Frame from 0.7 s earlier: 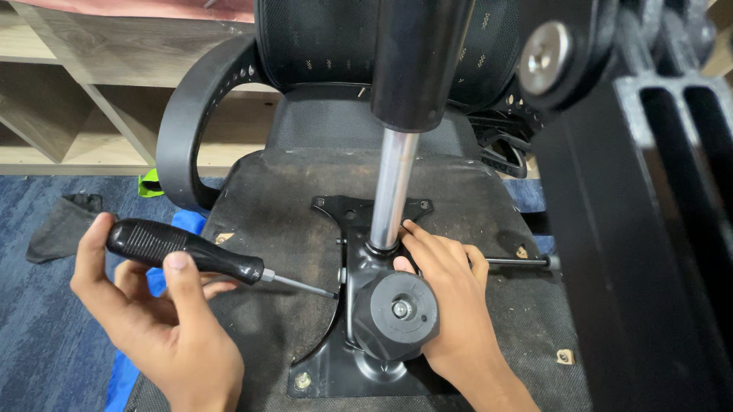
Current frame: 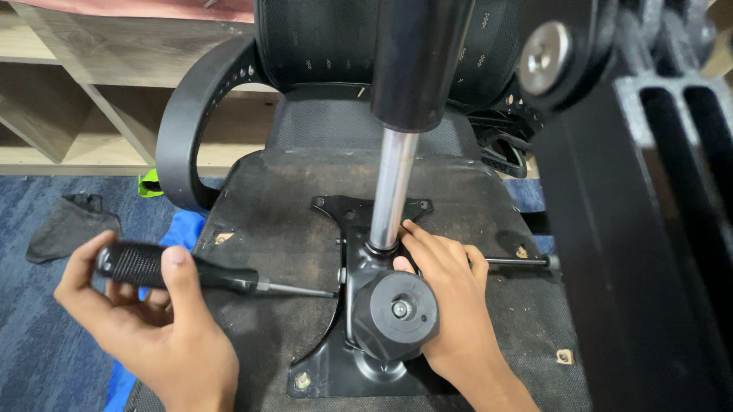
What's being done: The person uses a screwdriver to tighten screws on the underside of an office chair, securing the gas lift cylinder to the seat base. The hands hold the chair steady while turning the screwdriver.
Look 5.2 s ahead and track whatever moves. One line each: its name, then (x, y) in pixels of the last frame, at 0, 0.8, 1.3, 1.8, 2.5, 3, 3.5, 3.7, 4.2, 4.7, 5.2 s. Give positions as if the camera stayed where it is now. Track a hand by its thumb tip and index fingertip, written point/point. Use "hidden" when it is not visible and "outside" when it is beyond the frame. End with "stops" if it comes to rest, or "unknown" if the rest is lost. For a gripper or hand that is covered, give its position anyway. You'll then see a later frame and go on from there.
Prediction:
left hand: (177, 256)/(108, 240) (144, 261)/(123, 248) (152, 248)/(102, 241) (168, 250)/(121, 246) (187, 247)/(126, 244) (178, 252)/(116, 235) (167, 265)/(111, 232) (171, 257)/(124, 234) (179, 265)/(76, 237) (163, 273)/(105, 235) (157, 282)/(125, 236)

